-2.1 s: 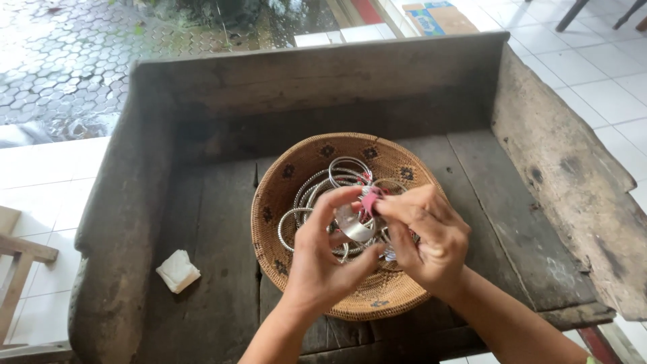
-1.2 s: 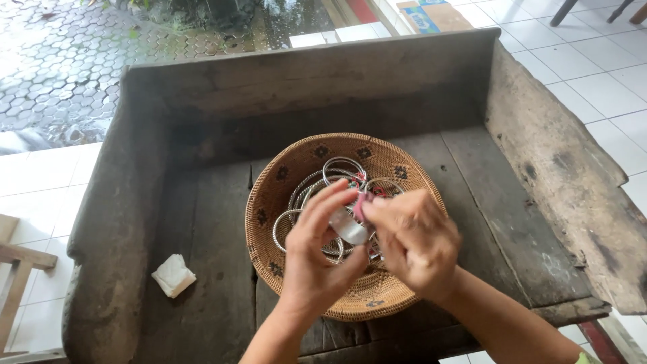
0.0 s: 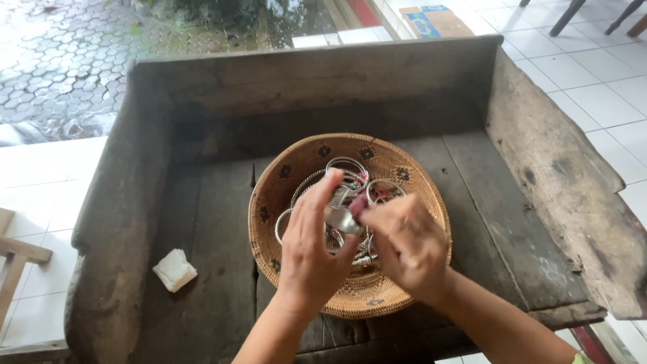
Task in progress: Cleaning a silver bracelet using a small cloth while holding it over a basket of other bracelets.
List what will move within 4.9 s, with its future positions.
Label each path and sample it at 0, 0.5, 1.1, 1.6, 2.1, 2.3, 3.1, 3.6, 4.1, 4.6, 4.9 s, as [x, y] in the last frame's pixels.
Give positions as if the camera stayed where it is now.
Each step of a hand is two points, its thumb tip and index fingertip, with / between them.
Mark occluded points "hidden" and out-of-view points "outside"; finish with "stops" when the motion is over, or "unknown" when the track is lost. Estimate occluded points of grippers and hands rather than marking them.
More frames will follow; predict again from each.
wide engraved silver cuff bracelet: [343, 212] [350, 213] [355, 215] [341, 205] [359, 222] [367, 225] [354, 221] [348, 212] [352, 221] [349, 218] [352, 223]
small pink polishing cloth: [358, 207] [356, 199] [369, 195] [360, 214] [369, 193] [375, 197] [364, 194] [365, 204] [363, 197] [363, 204] [365, 199]
left hand: [347, 221]/[336, 177] [352, 222]/[334, 174] [366, 233]/[357, 188] [363, 227]/[340, 181] [386, 247]/[367, 195] [387, 259]/[373, 189] [373, 243]/[364, 185] [365, 236]/[352, 180] [370, 239]/[359, 183] [364, 228]/[355, 178] [364, 232]/[331, 170]
right hand: [374, 223]/[362, 210] [373, 210]/[362, 203] [386, 206]/[377, 198] [369, 229]/[364, 221] [382, 200]/[375, 190] [385, 197]/[377, 188] [381, 201]/[371, 192] [383, 221]/[371, 211] [379, 209]/[369, 199] [377, 219]/[367, 209] [384, 209]/[371, 202]

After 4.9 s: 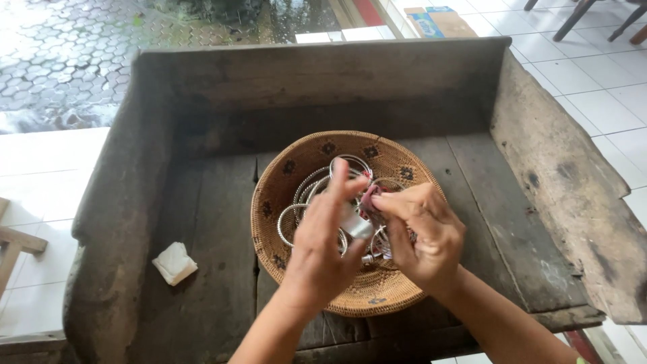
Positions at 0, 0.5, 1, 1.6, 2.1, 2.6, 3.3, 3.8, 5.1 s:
wide engraved silver cuff bracelet: [356, 220] [356, 219] [364, 224] [352, 208] [358, 216] [337, 192] [346, 192] [337, 194] [354, 218]
small pink polishing cloth: [370, 197] [367, 204] [374, 190] [368, 196] [368, 198] [388, 192] [356, 193] [366, 195] [379, 215]
left hand: [367, 230]/[337, 166] [349, 213]/[339, 172] [375, 237]/[360, 171] [372, 235]/[359, 180] [374, 239]/[365, 187] [342, 208]/[330, 168] [357, 217]/[340, 168] [334, 198]/[324, 160] [365, 226]/[367, 224]
right hand: [389, 207]/[376, 199] [383, 220]/[369, 213] [396, 206]/[381, 197] [383, 209]/[376, 201] [385, 214]/[377, 203] [397, 200]/[391, 195] [362, 201]/[359, 189] [368, 207]/[366, 195] [383, 190]/[382, 195]

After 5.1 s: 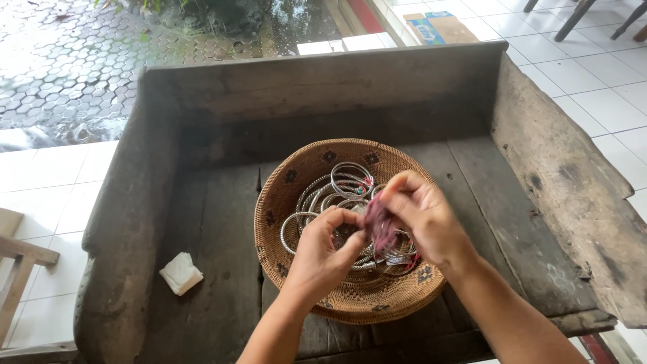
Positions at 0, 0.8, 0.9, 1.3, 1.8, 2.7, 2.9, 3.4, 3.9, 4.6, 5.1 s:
wide engraved silver cuff bracelet: [354, 224] [362, 213] [365, 211] [353, 224] [346, 214] [346, 201] [358, 197] [365, 188] [359, 188] [364, 193] [381, 198]
small pink polishing cloth: [379, 221] [363, 193] [370, 189] [361, 215] [358, 213] [346, 213] [369, 195] [381, 193] [376, 193] [380, 203] [391, 191]
left hand: [365, 233]/[367, 230] [377, 237]/[374, 235] [375, 233]/[372, 234] [355, 235]/[367, 225] [324, 196]/[349, 184] [329, 198]/[352, 190] [361, 201]/[364, 182] [372, 204]/[363, 167] [358, 195]/[355, 168] [376, 212]/[366, 174] [396, 224]/[365, 166]
right hand: [382, 196]/[382, 201] [372, 205]/[361, 200] [381, 197]/[372, 189] [373, 227]/[354, 209] [362, 224]/[368, 217] [352, 221]/[357, 219] [375, 199]/[380, 199] [392, 204]/[395, 195] [388, 205]/[391, 198] [390, 209]/[394, 204] [406, 204]/[409, 193]

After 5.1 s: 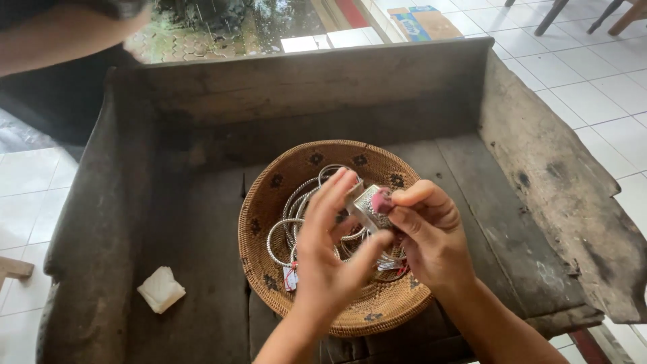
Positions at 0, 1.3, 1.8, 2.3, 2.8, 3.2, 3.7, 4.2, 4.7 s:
wide engraved silver cuff bracelet: [371, 208] [344, 207] [364, 207] [365, 201] [350, 201] [346, 207] [367, 214] [347, 201] [346, 204]
small pink polishing cloth: [381, 200] [359, 221] [383, 212] [379, 203] [366, 210] [366, 221] [376, 202] [366, 209] [367, 211]
left hand: [388, 235]/[353, 175] [330, 198]/[349, 192] [382, 232]/[361, 185] [369, 228]/[377, 203] [358, 218]/[348, 190] [335, 202]/[360, 186] [382, 235]/[360, 189] [353, 212]/[348, 185] [355, 214]/[352, 182]
right hand: [397, 214]/[400, 202] [367, 229]/[377, 225] [392, 218]/[398, 215] [388, 204]/[391, 207] [375, 226]/[383, 217] [375, 229]/[382, 224] [387, 213]/[392, 212] [373, 225]/[383, 216] [375, 223]/[385, 216]

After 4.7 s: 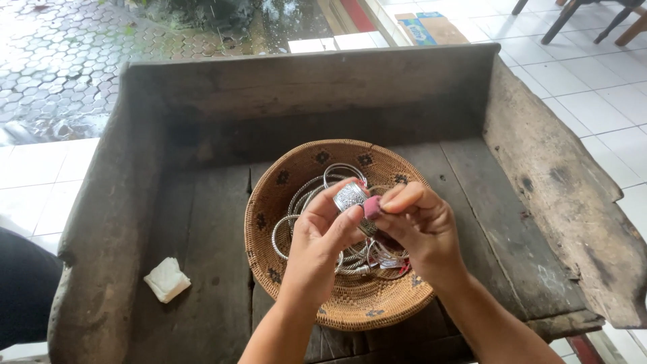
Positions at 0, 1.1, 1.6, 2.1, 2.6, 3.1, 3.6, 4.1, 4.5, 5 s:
wide engraved silver cuff bracelet: [351, 201] [354, 203] [354, 196] [375, 200] [376, 205] [374, 206] [353, 198] [318, 177] [314, 174] [323, 181]
small pink polishing cloth: [372, 208] [384, 184] [382, 186] [386, 178] [371, 172] [373, 180] [354, 180] [334, 161] [341, 164] [340, 162]
left hand: [360, 210]/[357, 180] [337, 199]/[346, 179] [354, 208]/[346, 198] [375, 226]/[373, 208] [384, 233]/[380, 213] [375, 230]/[368, 199] [355, 216]/[352, 195] [327, 204]/[316, 184] [326, 200]/[324, 188] [337, 208]/[339, 198]
right hand: [379, 220]/[389, 214] [394, 197]/[389, 193] [392, 198]/[388, 183] [400, 194]/[397, 179] [387, 188]/[388, 180] [389, 191]/[382, 185] [360, 189]/[363, 176] [340, 165]/[339, 157] [346, 167]/[344, 154] [347, 174]/[350, 166]

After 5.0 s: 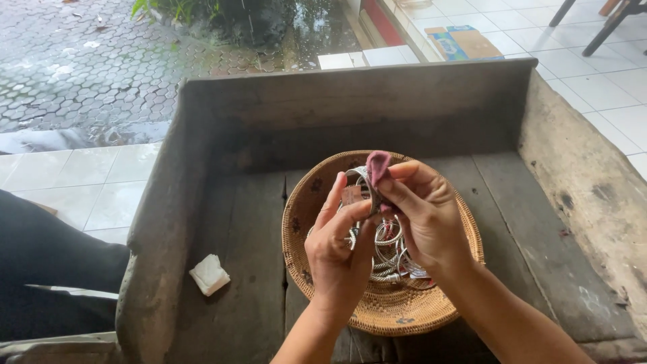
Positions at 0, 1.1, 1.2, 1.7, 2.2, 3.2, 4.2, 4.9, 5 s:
wide engraved silver cuff bracelet: [362, 189] [360, 194] [355, 193] [341, 192] [373, 197] [399, 211] [395, 205] [397, 204] [405, 207]
small pink polishing cloth: [378, 172] [385, 172] [381, 180] [357, 195] [401, 194] [409, 188] [412, 185] [420, 187] [423, 180]
left hand: [374, 216]/[376, 206] [366, 212]/[339, 187] [357, 209]/[350, 188] [359, 209]/[353, 214] [387, 222]/[378, 207] [406, 234]/[406, 231] [401, 233]/[402, 234] [394, 233]/[405, 232] [402, 238]/[414, 233]
right hand: [384, 184]/[387, 176] [399, 181]/[396, 170] [394, 187]/[390, 175] [362, 222]/[356, 204] [412, 208]/[405, 197] [415, 203]/[413, 196] [413, 203]/[418, 195] [421, 209]/[425, 204] [425, 201]/[429, 199]

